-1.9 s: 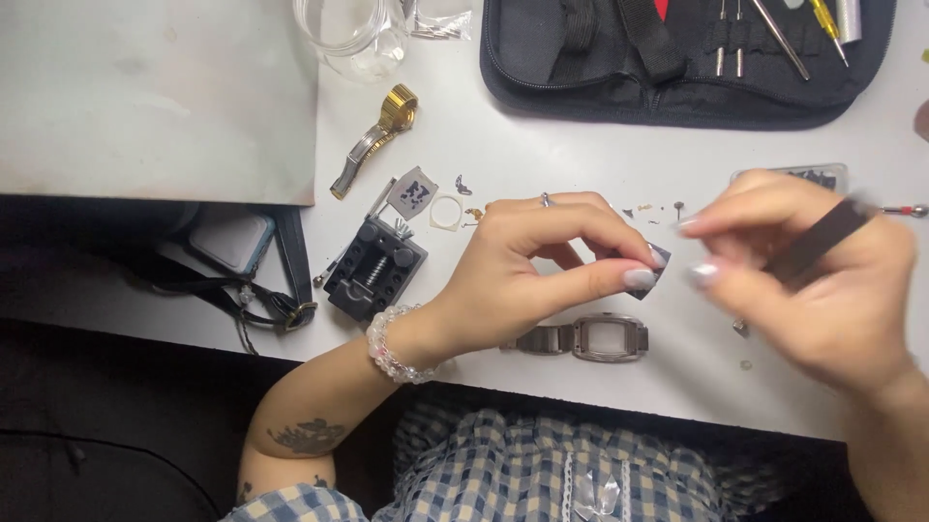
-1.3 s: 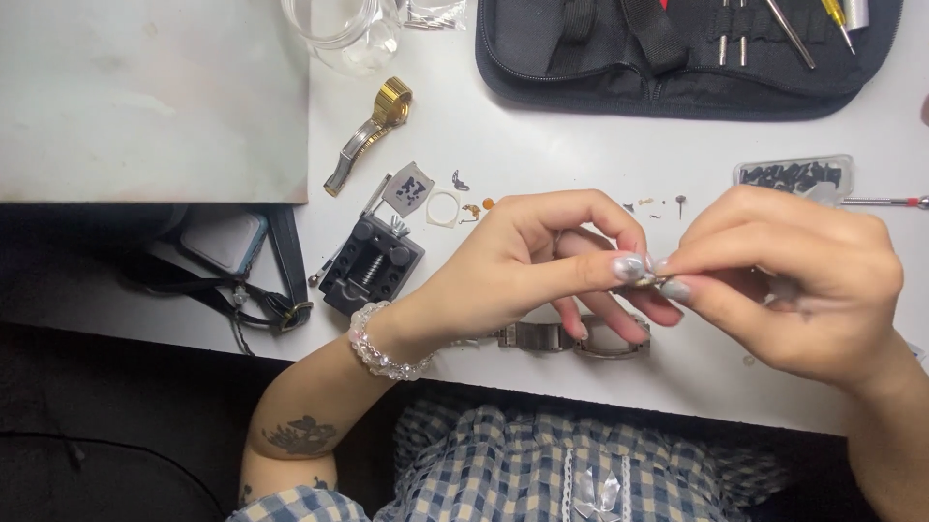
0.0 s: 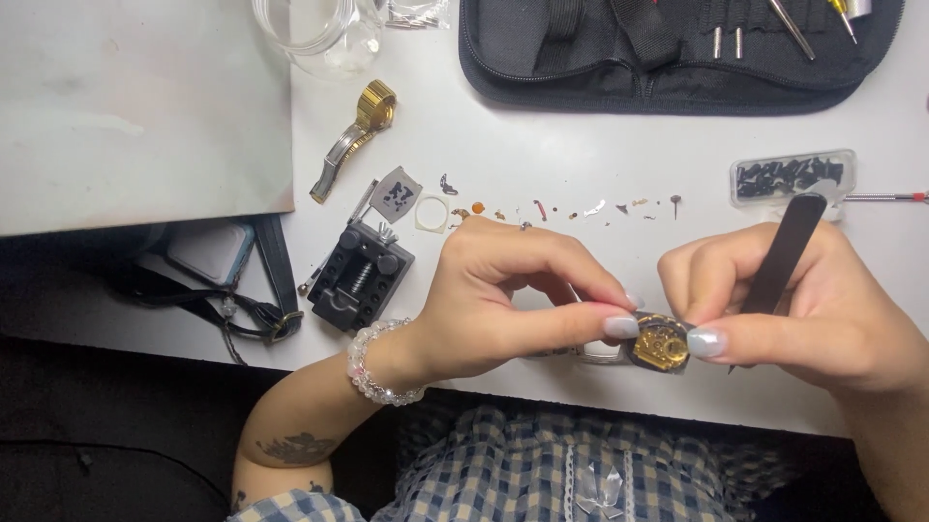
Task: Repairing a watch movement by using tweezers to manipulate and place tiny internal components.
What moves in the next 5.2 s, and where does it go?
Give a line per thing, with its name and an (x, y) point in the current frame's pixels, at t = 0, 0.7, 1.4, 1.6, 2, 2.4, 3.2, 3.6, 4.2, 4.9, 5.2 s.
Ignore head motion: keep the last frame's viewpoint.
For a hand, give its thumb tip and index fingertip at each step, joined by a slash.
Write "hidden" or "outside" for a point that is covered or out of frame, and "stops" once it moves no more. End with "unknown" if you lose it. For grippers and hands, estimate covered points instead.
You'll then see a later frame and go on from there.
black tweezers: (774, 268) (771, 297) (771, 304) (773, 300) (774, 302) (768, 304) (767, 308) (766, 313) (763, 314) (756, 307) (753, 311)
gold watch movement with dark rectangular dial: (660, 345) (661, 384) (663, 393) (663, 389) (663, 389) (657, 388) (658, 394) (657, 396) (657, 396) (658, 386) (658, 371)
left hand: (621, 325)/(621, 307) (624, 364)/(627, 341) (622, 372)/(632, 349) (621, 365)/(628, 344) (625, 365)/(632, 345) (622, 364)/(631, 346) (624, 369)/(632, 349) (623, 373)/(630, 353) (624, 375)/(630, 351) (629, 362)/(632, 343) (635, 352)/(635, 334)
right hand: (689, 334)/(717, 351) (690, 379)/(709, 382) (691, 386)/(706, 389) (691, 382)/(706, 385) (692, 380)/(707, 386) (687, 386)/(706, 384) (685, 393)/(697, 394) (685, 395)/(692, 402) (682, 394)/(694, 400) (685, 397)/(680, 385) (662, 383)/(680, 381)

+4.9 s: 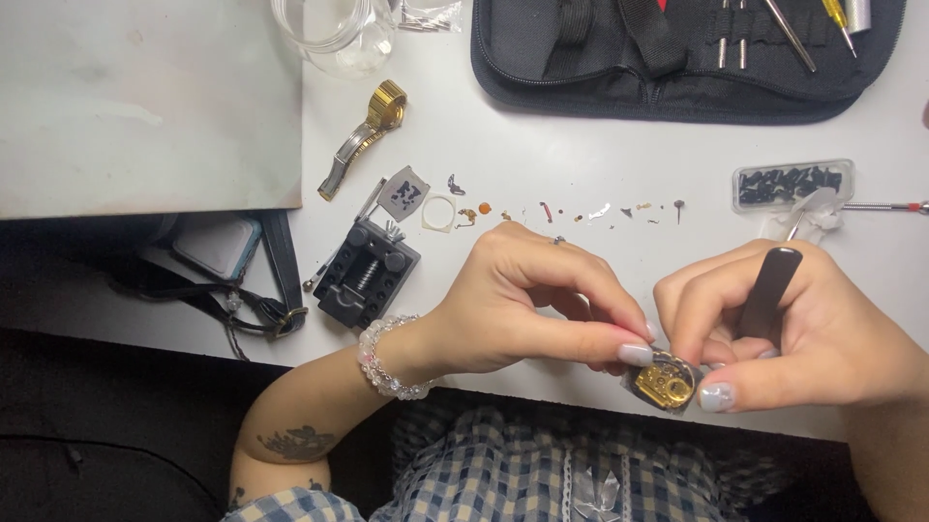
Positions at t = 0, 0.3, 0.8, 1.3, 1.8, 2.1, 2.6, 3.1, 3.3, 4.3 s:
black tweezers: (761, 306) (757, 311) (759, 311) (757, 311) (829, 262) (856, 307) (782, 265) (779, 287) (770, 283) (804, 280)
gold watch movement with dark rectangular dial: (665, 381) (664, 367) (663, 368) (664, 372) (662, 360) (658, 331) (654, 307) (637, 263) stops
left hand: (638, 357)/(641, 339) (644, 348)/(644, 330) (643, 351)/(643, 333) (642, 352)/(643, 334) (640, 336)/(638, 320) (627, 308)/(627, 294) (622, 289)/(618, 273) (597, 244)/(600, 230) stops
right hand: (691, 393)/(685, 382) (667, 380)/(684, 379) (677, 387)/(678, 378) (677, 393)/(682, 382) (789, 223)/(721, 269) (877, 243)/(852, 243) (806, 284)/(813, 237) (778, 311)/(793, 289) (770, 306)/(789, 291) (819, 306)/(832, 274)

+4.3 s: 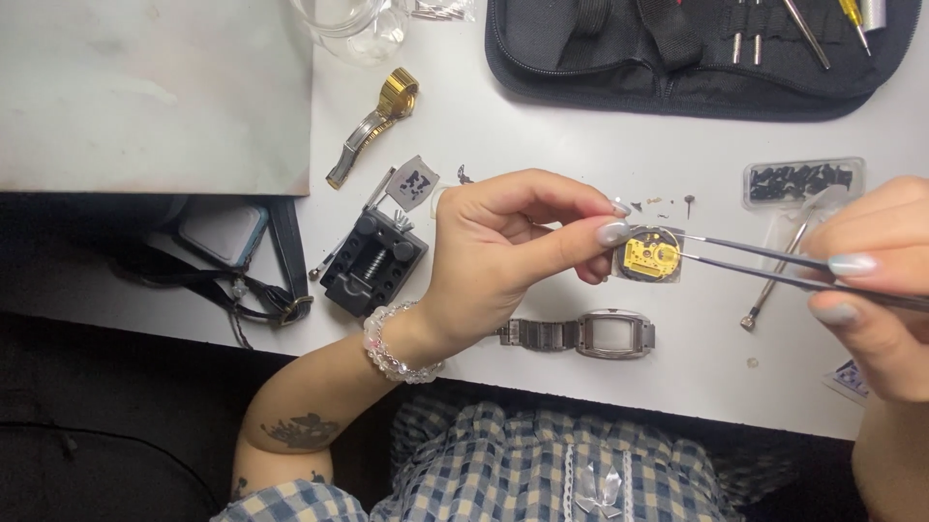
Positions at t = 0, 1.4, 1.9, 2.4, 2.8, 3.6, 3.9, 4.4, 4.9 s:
black tweezers: (816, 276) (808, 267) (872, 250) (916, 251) (762, 290) (823, 351) (777, 350) (829, 376) (834, 380)
gold watch movement with dark rectangular dial: (649, 254) (656, 252) (668, 278) (687, 297) (687, 294) (742, 323) (694, 340) (697, 337) (685, 327)
left hand: (609, 233)/(611, 220) (616, 242)/(618, 228) (625, 266)/(632, 248) (658, 283)/(665, 270) (676, 288)/(678, 282) (631, 235)/(649, 234) (688, 404)/(739, 310) (688, 362)/(719, 319) (677, 354)/(708, 305)
right hand: (829, 302)/(844, 269) (833, 291)/(840, 269) (928, 279)/(867, 277) outside/(895, 200) (699, 300)/(706, 306) (756, 336)/(768, 339) (710, 353)/(715, 355) (885, 356)/(767, 338) (822, 384)/(841, 361)

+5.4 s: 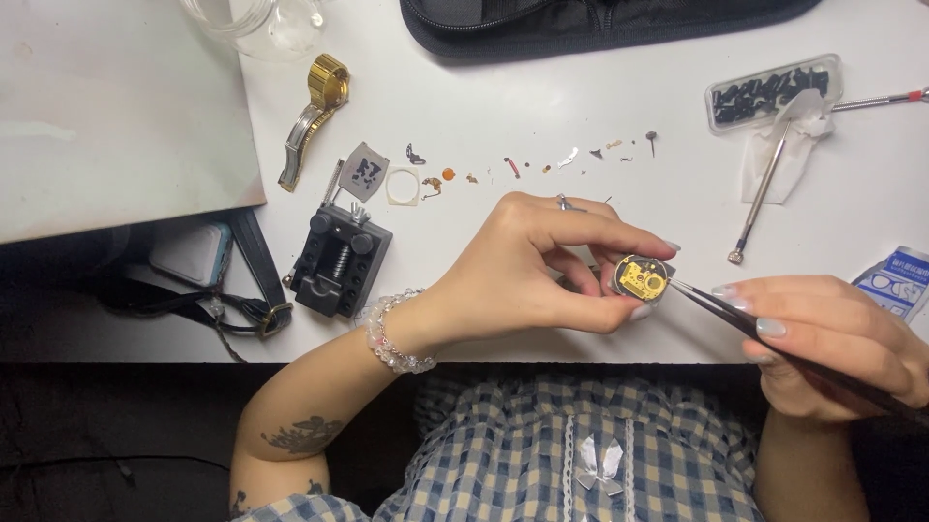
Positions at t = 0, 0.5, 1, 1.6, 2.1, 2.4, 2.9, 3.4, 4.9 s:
black tweezers: (801, 357) (802, 361) (793, 365) (760, 374) (749, 385) (735, 392) (788, 391) (729, 454) (702, 395)
gold watch movement with dark rectangular dial: (643, 278) (638, 288) (629, 304) (622, 336) (617, 345) (611, 353) (619, 376) (628, 378) (626, 317)
left hand: (639, 309)/(669, 257) (633, 318)/(669, 269) (617, 337)/(660, 296) (613, 372)/(655, 329) (608, 379)/(650, 346) (605, 386)/(646, 353) (606, 410)/(655, 364) (603, 416)/(668, 358) (625, 361)/(657, 301)
right hand: (755, 343)/(770, 331) (754, 346)/(768, 340) (745, 347)/(754, 305) (780, 398)/(772, 377) (784, 412)/(745, 370) (781, 425)/(748, 393) (846, 427)/(792, 377) (766, 500)/(764, 467) (734, 457)/(723, 416)

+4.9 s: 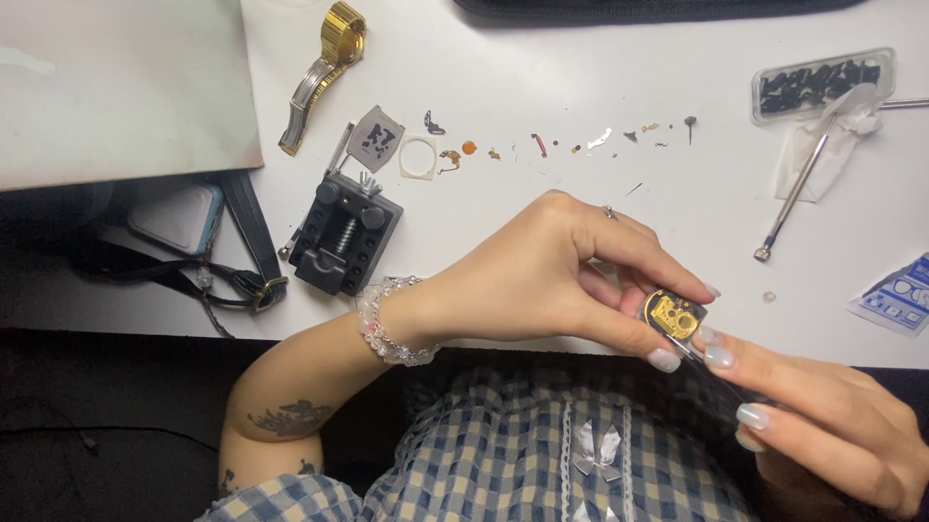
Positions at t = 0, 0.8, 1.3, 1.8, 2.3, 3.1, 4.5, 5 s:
black tweezers: (733, 397) (753, 415) (750, 424) (736, 424) (704, 405) (741, 431) (855, 305) (760, 344)
gold watch movement with dark rectangular dial: (674, 316) (679, 334) (679, 346) (676, 338) (676, 329) (673, 346) (704, 258) (699, 267)
left hand: (670, 362)/(709, 300) (668, 378)/(717, 317) (666, 386)/(713, 327) (666, 383)/(711, 328) (669, 371)/(710, 317) (664, 389)/(710, 337) (661, 325)/(696, 259) (681, 239)/(708, 231)
right hand: (762, 461)/(757, 420) (791, 490)/(774, 442) (794, 489)/(770, 447) (769, 481)/(753, 455) (734, 438)/(727, 446) (787, 511)/(742, 443) (841, 299)/(833, 274) (776, 365)/(769, 349)

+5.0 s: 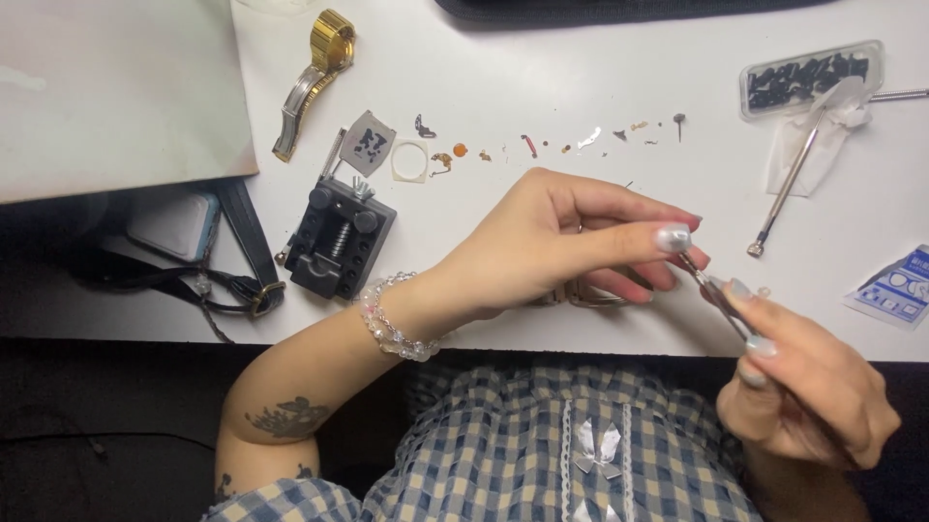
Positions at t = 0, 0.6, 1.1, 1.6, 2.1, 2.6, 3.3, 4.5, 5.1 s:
black tweezers: (755, 341) (740, 396) (731, 406) (797, 404) (768, 392) (809, 393) (761, 413) (725, 412) (801, 343)
gold watch movement with dark rectangular dial: (691, 265) (683, 262) (690, 314) (675, 292) (676, 288) (673, 278) (661, 320) (680, 316) (692, 299)
left hand: (668, 238)/(698, 229) (669, 306)/(703, 232) (670, 360)/(709, 288) (660, 322)/(698, 269) (662, 299)/(695, 259) (657, 282)/(683, 256) (637, 335)/(675, 293) (670, 360)/(706, 289) (709, 314)/(735, 268)
right hand: (771, 362)/(765, 345) (705, 388)/(717, 374) (707, 412)/(729, 419) (781, 442)/(799, 415) (778, 440)/(771, 401) (800, 404)/(787, 381) (784, 472)/(781, 435) (664, 338)/(697, 305) (718, 351)/(721, 278)

